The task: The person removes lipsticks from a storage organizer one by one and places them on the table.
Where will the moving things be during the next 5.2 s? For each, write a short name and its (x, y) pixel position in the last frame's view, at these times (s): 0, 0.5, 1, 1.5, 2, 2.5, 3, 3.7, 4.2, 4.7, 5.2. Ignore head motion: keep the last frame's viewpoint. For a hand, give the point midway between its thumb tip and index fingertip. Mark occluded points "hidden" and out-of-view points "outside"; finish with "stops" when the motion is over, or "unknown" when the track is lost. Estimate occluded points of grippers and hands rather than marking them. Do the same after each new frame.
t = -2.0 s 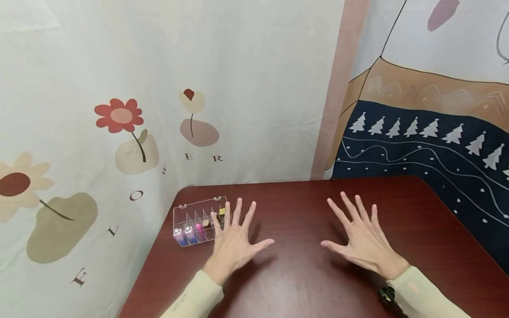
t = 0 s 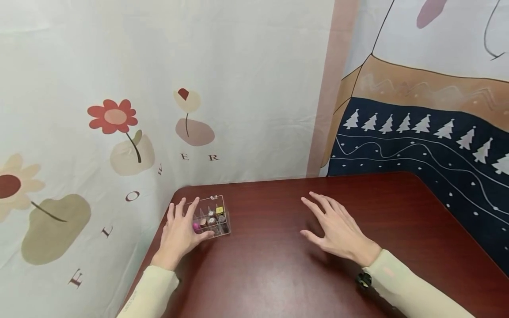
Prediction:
clear acrylic lipstick organizer: (200, 220) (200, 220) (200, 221) (200, 221) (207, 223) (212, 225) (219, 227) (229, 228) (237, 230) (244, 230) (250, 228)
gold and black square lipstick: (220, 212) (220, 212) (220, 213) (221, 212) (228, 215) (234, 218) (240, 220) (249, 223) (258, 225) (266, 225) (272, 223)
slim silver-capped lipstick: (211, 215) (211, 215) (211, 215) (212, 215) (219, 217) (225, 221) (231, 222) (241, 225) (249, 226) (257, 226) (262, 224)
left hand: (198, 216) (197, 216) (197, 217) (198, 217) (204, 219) (208, 222) (213, 224) (224, 226) (229, 228) stops
right hand: (296, 216) (286, 218) (274, 220) (257, 222) (245, 223) (236, 222) (230, 222) (239, 222) (249, 224) (256, 223) (262, 221)

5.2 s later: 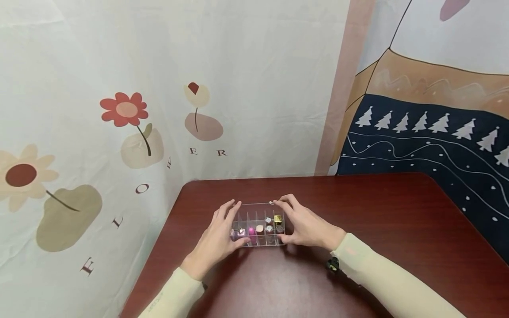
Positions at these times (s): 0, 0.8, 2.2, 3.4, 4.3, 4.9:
clear acrylic lipstick organizer: (256, 225) (268, 224) (291, 223) (298, 222) stops
gold and black square lipstick: (278, 221) (290, 221) (313, 219) (319, 219) stops
slim silver-capped lipstick: (269, 222) (281, 221) (303, 220) (310, 220) stops
left hand: (238, 221) (247, 221) (269, 219) (276, 218) stops
right hand: (269, 219) (281, 218) (305, 216) (311, 217) stops

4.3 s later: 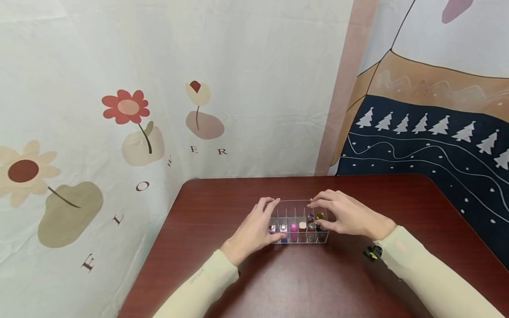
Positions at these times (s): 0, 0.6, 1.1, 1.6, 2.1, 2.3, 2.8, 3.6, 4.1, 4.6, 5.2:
gold and black square lipstick: (320, 218) (320, 218) (320, 217) (320, 216) (321, 216) (321, 214) (322, 208) (334, 198) (342, 200) (346, 202) (347, 205)
right hand: (308, 216) (311, 216) (311, 218) (311, 217) (312, 212) (312, 210) (314, 205) (328, 195) (335, 196) (339, 198) (341, 201)

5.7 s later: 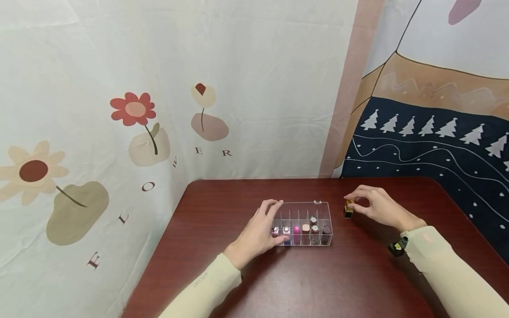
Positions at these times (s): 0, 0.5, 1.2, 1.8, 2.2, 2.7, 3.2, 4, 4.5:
right hand: (341, 204) (341, 205) (341, 205) (334, 204) (327, 206) (318, 210) (313, 216) (308, 220) (306, 222)

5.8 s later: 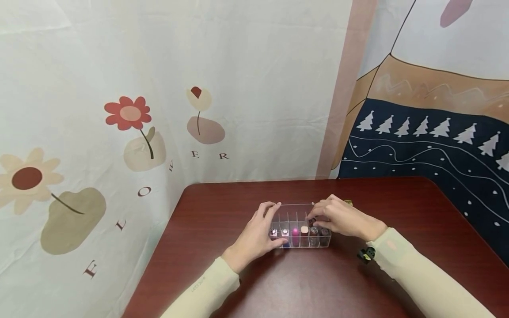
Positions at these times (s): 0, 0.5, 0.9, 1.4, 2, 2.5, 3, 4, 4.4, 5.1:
slim silver-capped lipstick: (312, 222) (312, 221) (312, 220) (313, 218) (316, 214) (325, 210) (333, 204) (356, 194) (360, 197) (359, 210)
right hand: (305, 224) (305, 223) (306, 220) (307, 216) (313, 209) (322, 205) (331, 201) (354, 190) (356, 193) (353, 204)

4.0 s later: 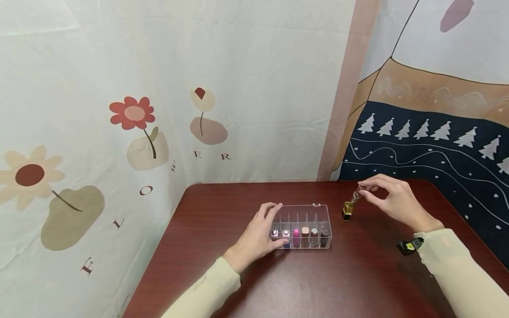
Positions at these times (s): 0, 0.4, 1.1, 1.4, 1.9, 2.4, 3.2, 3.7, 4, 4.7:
slim silver-capped lipstick: (357, 195) (361, 198) (360, 211) stops
right hand: (355, 191) (357, 194) (354, 205) (353, 207) (352, 209) (353, 208) (351, 205) (346, 205) (342, 208) (334, 215)

